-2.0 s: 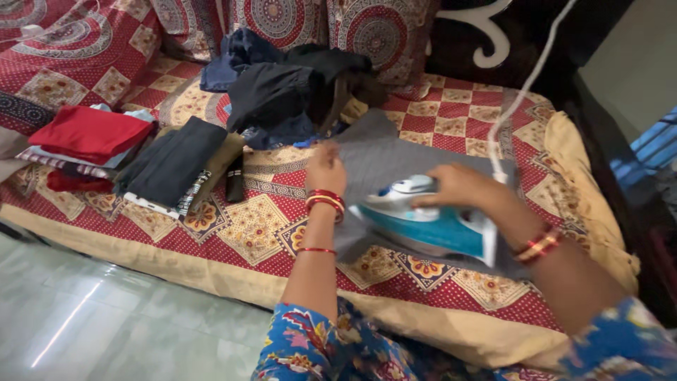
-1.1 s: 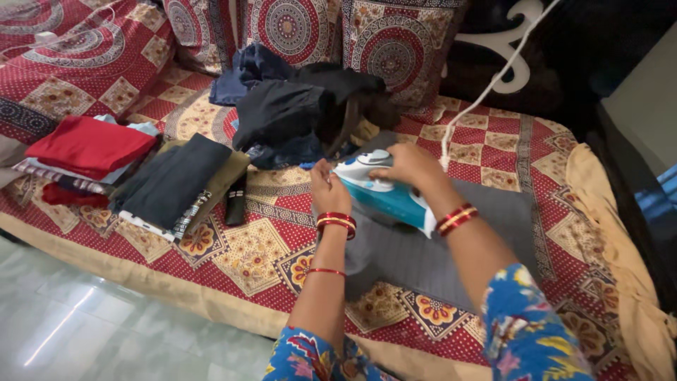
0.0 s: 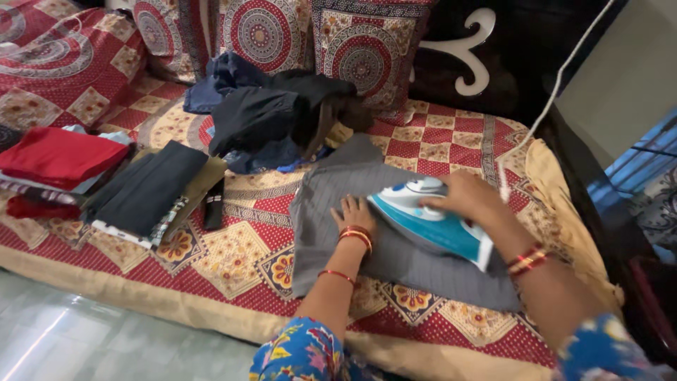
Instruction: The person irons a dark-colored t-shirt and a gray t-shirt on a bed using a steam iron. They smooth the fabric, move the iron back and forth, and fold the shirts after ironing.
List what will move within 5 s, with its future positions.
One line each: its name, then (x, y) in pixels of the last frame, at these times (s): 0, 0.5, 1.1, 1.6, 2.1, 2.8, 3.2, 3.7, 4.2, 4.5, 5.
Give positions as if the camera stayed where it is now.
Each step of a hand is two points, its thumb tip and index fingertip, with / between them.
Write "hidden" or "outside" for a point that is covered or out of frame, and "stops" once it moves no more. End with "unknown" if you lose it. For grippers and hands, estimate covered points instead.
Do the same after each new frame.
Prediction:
teal and white steam iron: (432, 220) (404, 188) (478, 252) (478, 199) (535, 223) (517, 140) (507, 129) (493, 127) (498, 132) stops
left hand: (369, 213)/(358, 194) (383, 220)/(358, 197) (384, 223)/(368, 200) unknown
right hand: (422, 207)/(442, 194) (394, 170)/(419, 159) (460, 232)/(489, 230) (470, 173)/(491, 170) (531, 196)/(555, 195) (519, 130)/(543, 135) (514, 150)/(517, 151) (499, 161)/(509, 153) (456, 255)/(457, 241) (469, 301)/(477, 286) (489, 311)/(486, 289)

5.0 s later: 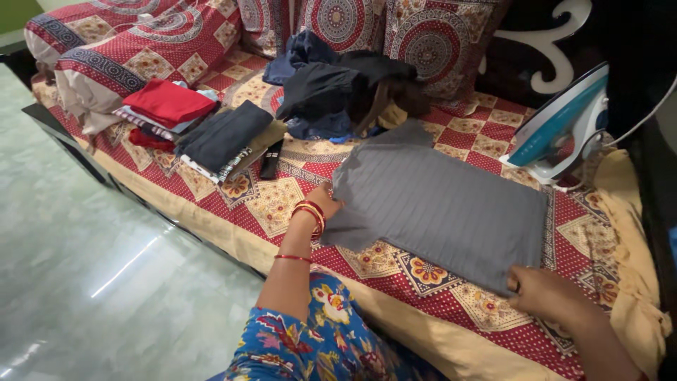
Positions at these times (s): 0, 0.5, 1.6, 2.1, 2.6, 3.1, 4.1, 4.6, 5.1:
gray t-shirt: (434, 207) (436, 198) (446, 197) (441, 194) (443, 195) (443, 192) (449, 197) stops
left hand: (343, 203)/(329, 188) (345, 186)/(346, 168) (359, 168)/(359, 159) (355, 178)/(345, 172) (363, 174)/(343, 176) (355, 174)/(339, 173) (357, 173)/(344, 174) (345, 170)/(343, 167) (358, 166)/(357, 166)
right hand: (510, 303)/(512, 284) (523, 278)/(519, 269) (525, 252)/(540, 236) (528, 249)/(539, 242) (532, 247)/(544, 241) (529, 246)/(540, 241) (385, 157)/(391, 152) (375, 182)/(377, 171) (387, 186)/(389, 185)

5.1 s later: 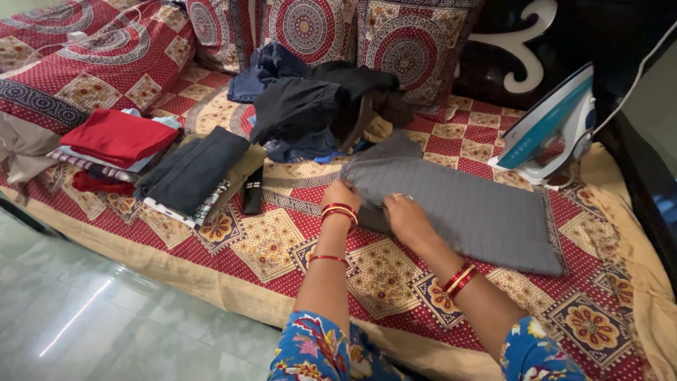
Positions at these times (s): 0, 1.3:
left hand: (352, 188)/(351, 188) (357, 207)/(336, 201)
right hand: (388, 208)/(388, 206) (547, 260)/(557, 248)

